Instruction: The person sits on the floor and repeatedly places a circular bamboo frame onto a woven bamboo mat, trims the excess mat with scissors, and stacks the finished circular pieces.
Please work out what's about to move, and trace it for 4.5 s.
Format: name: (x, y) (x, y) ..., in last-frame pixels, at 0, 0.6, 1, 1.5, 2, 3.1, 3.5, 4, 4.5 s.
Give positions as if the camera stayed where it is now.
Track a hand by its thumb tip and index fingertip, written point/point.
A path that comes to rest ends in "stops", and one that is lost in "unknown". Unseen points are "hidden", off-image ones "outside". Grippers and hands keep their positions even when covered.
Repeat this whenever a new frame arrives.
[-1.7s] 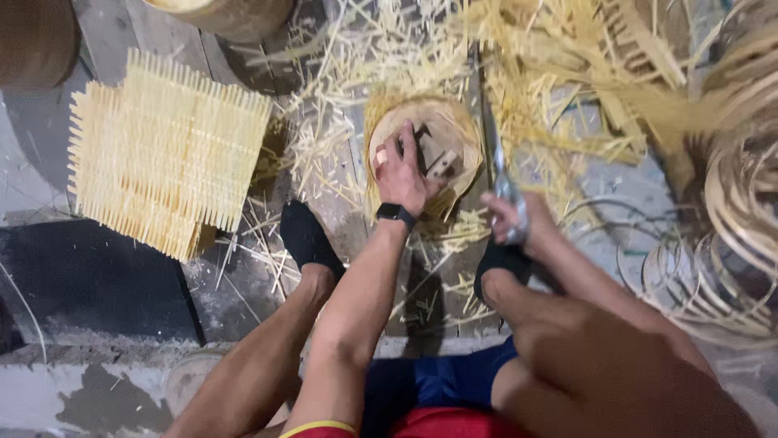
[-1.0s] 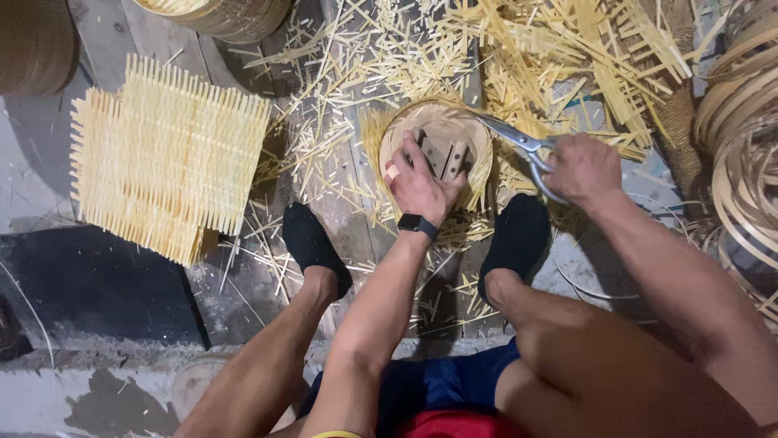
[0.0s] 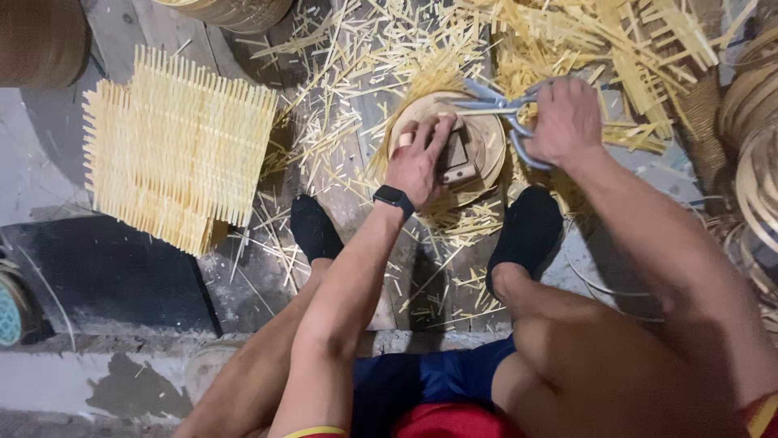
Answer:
grey-handled metal scissors: (508, 108) (523, 105) (528, 112) (537, 109) (530, 110) (514, 108) (501, 111) (506, 108) (545, 87)
round wooden mold with block handle: (447, 145) (448, 149) (454, 156) (447, 152) (456, 152) (445, 163) (447, 163) (437, 166) (441, 167)
round woven bamboo tray: (446, 147) (447, 150) (452, 157) (447, 154) (456, 154) (445, 165) (447, 165) (437, 168) (441, 169)
left hand: (438, 183)/(448, 115) (463, 190)/(438, 116) (445, 196)/(464, 119) (478, 164)/(431, 135) (480, 174)/(453, 137) (467, 193)/(446, 149) (474, 188)/(425, 126) (445, 203)/(450, 134) (438, 200)/(458, 146)
right hand: (525, 131)/(544, 100) (543, 116)/(561, 103) (539, 123)/(570, 112) (546, 121)/(567, 104) (549, 131)/(582, 114) (544, 122)/(557, 128) (523, 130)/(550, 116) (543, 120)/(550, 114) (553, 108)/(557, 94)

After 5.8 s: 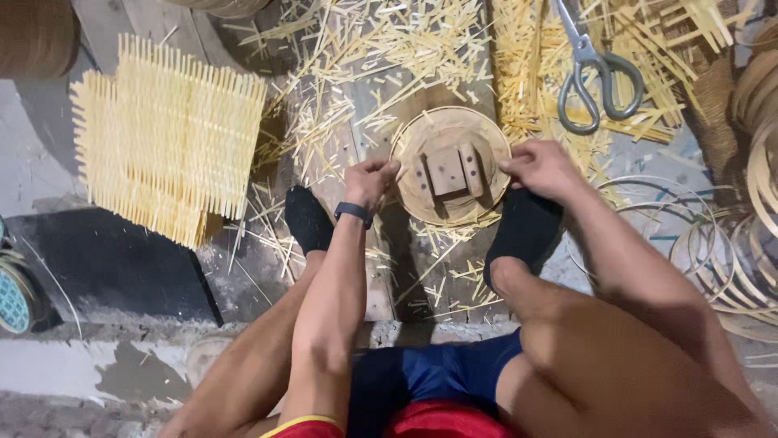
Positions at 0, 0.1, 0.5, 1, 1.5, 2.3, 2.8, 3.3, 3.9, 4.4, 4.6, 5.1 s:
round wooden mold with block handle: (451, 165) (450, 164) (448, 141) (431, 137) (472, 131) (593, 90) (590, 97) (586, 97) (589, 95) (594, 93) (594, 92) (582, 89)
round woven bamboo tray: (451, 167) (450, 165) (448, 143) (430, 138) (432, 126) (417, 110) outside outside outside outside outside outside
left hand: (395, 163)/(393, 166) (395, 161)/(392, 163) (405, 182)/(411, 177) (398, 172)/(398, 164) (389, 135)/(397, 133) (388, 183)/(407, 162) outside outside outside outside outside outside
right hand: (508, 155)/(517, 152) (501, 161)/(506, 166) (500, 168)/(497, 178) (484, 157)/(505, 140) (486, 139)/(475, 120) (566, 122)/(631, 58) (561, 124)/(624, 62) (563, 123)/(620, 63) (565, 126)/(624, 62) (569, 124)/(628, 64) (570, 122)/(629, 63) (562, 112)/(647, 42)

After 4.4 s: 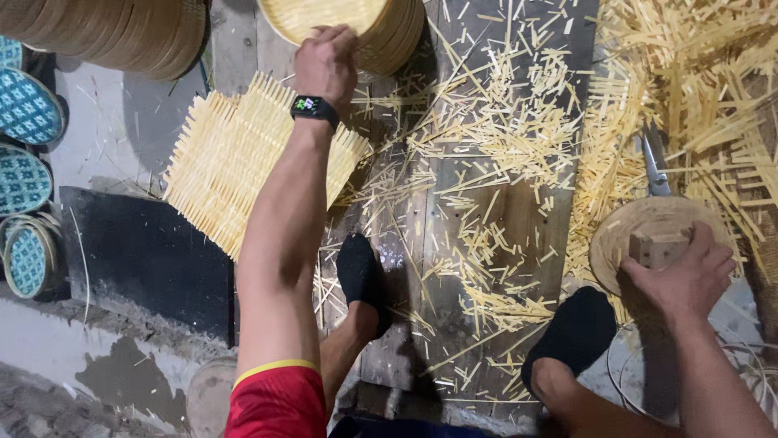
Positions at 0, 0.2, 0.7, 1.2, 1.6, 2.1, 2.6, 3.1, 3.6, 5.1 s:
round wooden mold with block handle: (660, 247) (660, 246) (657, 244) (518, 235) (504, 228) hidden hidden hidden hidden hidden
round woven bamboo tray: (322, 7) (325, 11) (326, 7) (334, 25) stops
square woven bamboo mat: (281, 155) (281, 155) (281, 155) (281, 155) (281, 155) (488, 212) (514, 223) (534, 248) stops
left hand: (346, 40)/(354, 34) (342, 46)/(352, 54) (340, 50)/(362, 32) (464, 206)/(467, 196) (341, 201)/(320, 165) (448, 280)/(469, 259) (447, 226)/(432, 222) (407, 207)/(388, 195) (430, 196)/(417, 177) (445, 201)/(437, 238)
right hand: (630, 265)/(698, 233) (631, 263)/(699, 233) (635, 258)/(728, 227) (588, 236)/(553, 224) (570, 250)/(559, 248) (589, 239)/(568, 232) (571, 250)/(578, 242) outside outside outside

